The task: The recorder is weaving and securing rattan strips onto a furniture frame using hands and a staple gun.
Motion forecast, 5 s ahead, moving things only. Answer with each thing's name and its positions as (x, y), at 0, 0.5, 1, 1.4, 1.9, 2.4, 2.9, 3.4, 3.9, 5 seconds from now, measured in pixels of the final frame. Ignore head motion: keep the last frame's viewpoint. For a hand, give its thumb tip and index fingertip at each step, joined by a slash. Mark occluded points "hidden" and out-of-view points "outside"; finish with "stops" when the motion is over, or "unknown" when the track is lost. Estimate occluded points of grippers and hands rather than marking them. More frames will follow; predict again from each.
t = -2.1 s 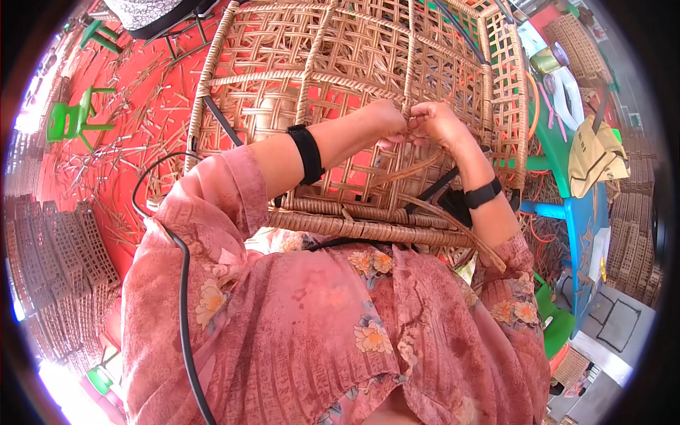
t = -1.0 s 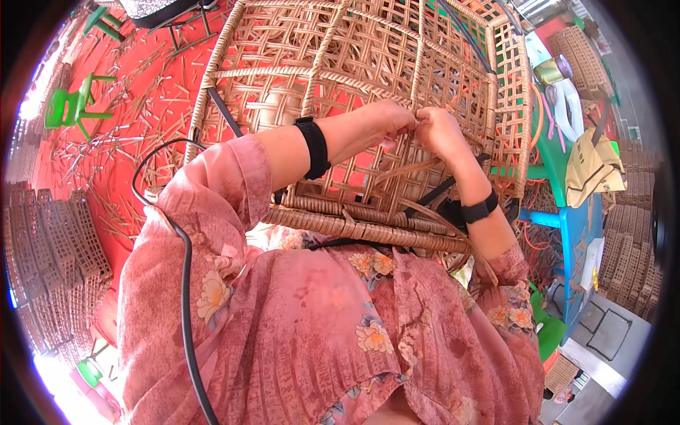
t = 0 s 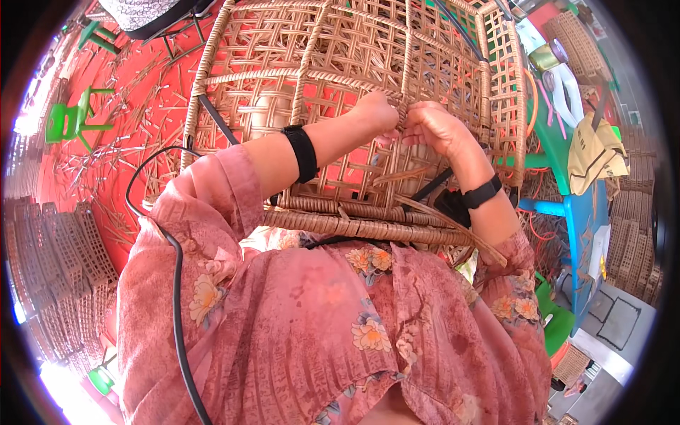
long tan rattan strip: (441, 218) (441, 217) (443, 213) (372, 145) (371, 212) (396, 248) (394, 215) (384, 224) (385, 196) (370, 206)
left hand: (394, 121)/(397, 126) (400, 133)/(396, 133) (424, 193)/(403, 188) (373, 138)/(343, 138) (289, 143)/(287, 140) (400, 143)/(396, 146) (402, 143)/(397, 146) (396, 144)/(389, 152) (400, 139)/(397, 147) (433, 178)/(420, 192)
right hand: (405, 119)/(406, 119) (405, 118)/(404, 123) (394, 126)/(401, 135) (400, 134)/(403, 134) (409, 141)/(410, 135) (405, 140)/(404, 137) (412, 136)/(410, 134) (411, 144)/(415, 141) (403, 147)/(407, 148) (403, 145)/(409, 144)

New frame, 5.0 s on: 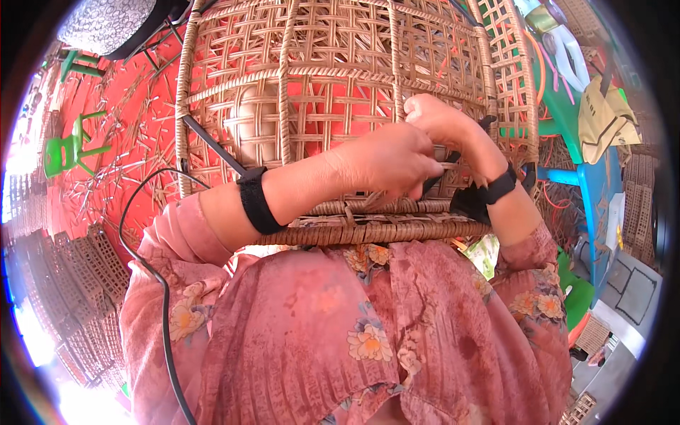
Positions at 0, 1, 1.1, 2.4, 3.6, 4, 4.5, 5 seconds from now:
long tan rattan strip: (374, 200) (415, 207) (415, 209) (389, 216) (394, 214) (398, 216) (414, 223) (421, 188)
left hand: (438, 166)/(425, 182) (400, 137)/(399, 142) (400, 137)/(399, 141) (394, 155)/(379, 156) (394, 131)/(391, 135) (399, 138)/(399, 146) stops
right hand: (403, 129)/(410, 127) (420, 127)/(414, 126) (420, 128)/(415, 126) (404, 133)/(403, 128) (411, 136)/(401, 130) (411, 138)/(401, 128) (414, 132)/(415, 131) (407, 139)/(406, 121)

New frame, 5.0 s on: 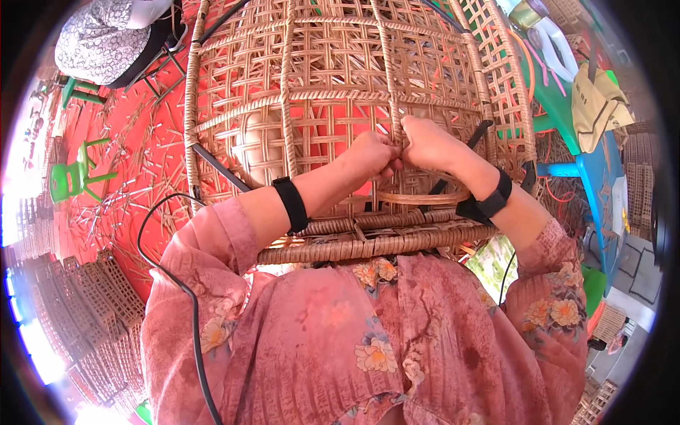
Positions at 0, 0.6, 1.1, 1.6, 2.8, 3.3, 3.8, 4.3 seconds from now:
long tan rattan strip: (425, 199) (428, 195) (407, 225) (448, 203) (438, 194) (419, 217) (411, 214) (411, 216)
left hand: (399, 152)/(399, 161) (394, 167)/(387, 168) (430, 206)/(411, 208) (391, 165)/(387, 173) (403, 158)/(403, 163) (392, 163)/(395, 168) (391, 172)/(388, 179) (400, 171)/(405, 173)
right hand: (407, 153)/(405, 135) (408, 157)/(400, 148) (393, 157)/(399, 145) (412, 160)/(401, 144) (413, 164)/(409, 158) (405, 167)/(399, 159) (401, 161)/(397, 159) (401, 158)/(399, 160)

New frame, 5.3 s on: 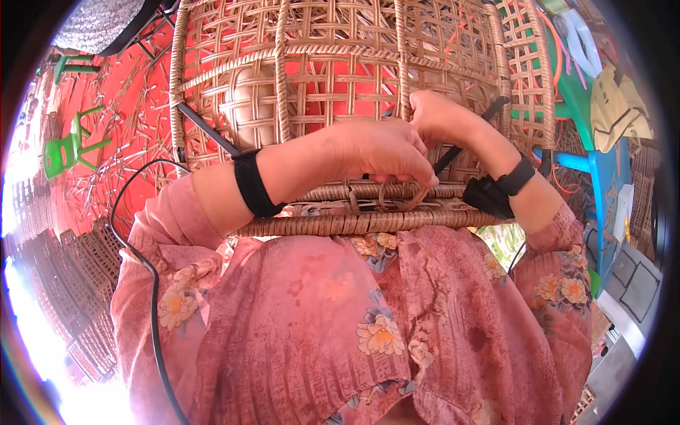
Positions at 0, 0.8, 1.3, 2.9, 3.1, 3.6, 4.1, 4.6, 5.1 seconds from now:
long tan rattan strip: (406, 205) (429, 189) (415, 166) (490, 244) (490, 242) (489, 245) (490, 246) (488, 245) (501, 245)
left hand: (438, 183)/(418, 185) (410, 140)/(403, 152) (418, 140)/(408, 148) (423, 136)/(412, 145) (422, 139)/(410, 146) (422, 141)/(410, 146) (425, 142)/(413, 148) (420, 144)/(406, 144) (421, 145)/(406, 146)
right hand: (399, 134)/(410, 124) (422, 146)/(409, 128) (440, 165)/(433, 151) (418, 158)/(414, 151) (414, 155)/(413, 149) (411, 153)/(412, 146) (406, 163)/(407, 147) (396, 161)/(394, 148) (416, 155)/(420, 146)

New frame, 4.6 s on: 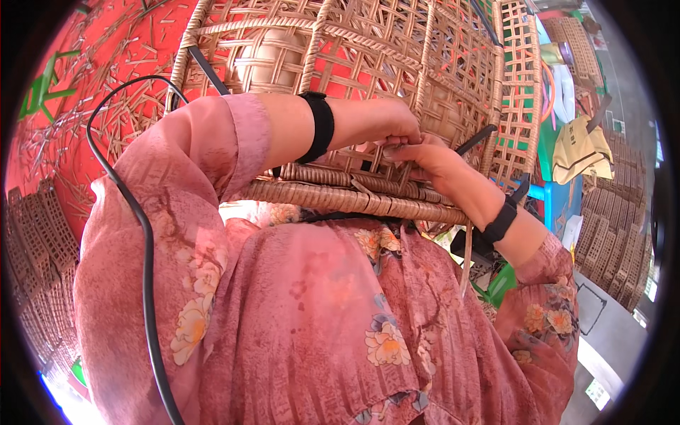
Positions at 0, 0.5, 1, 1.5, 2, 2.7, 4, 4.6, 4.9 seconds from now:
long tan rattan strip: (469, 242) (478, 243) (427, 153) (432, 160) (470, 166) (479, 155) (508, 125) (490, 139) (475, 160)
right hand: (395, 156)/(394, 145) (410, 155)/(412, 149) (436, 159)/(434, 169) (448, 170)/(442, 177) (511, 181)/(512, 178) (509, 135)/(507, 118) (457, 127)/(452, 126) (421, 145)/(415, 145) (429, 176)/(429, 179)

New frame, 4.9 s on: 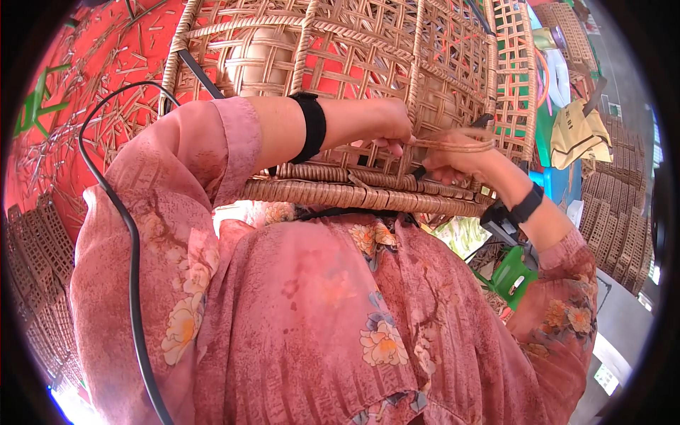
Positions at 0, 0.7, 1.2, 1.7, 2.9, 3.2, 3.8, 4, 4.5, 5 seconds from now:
long tan rattan strip: (473, 147) (469, 131) (463, 236) (498, 199) (520, 152) (495, 111) (489, 117) (490, 147) (487, 150) (488, 134)
right hand: (427, 165)/(427, 168) (393, 164)/(416, 163) (530, 331)/(543, 322) (604, 285)/(596, 277) (428, 159)/(421, 140) (421, 157)/(411, 139) (416, 159)/(408, 145) (416, 159)/(406, 147) stops

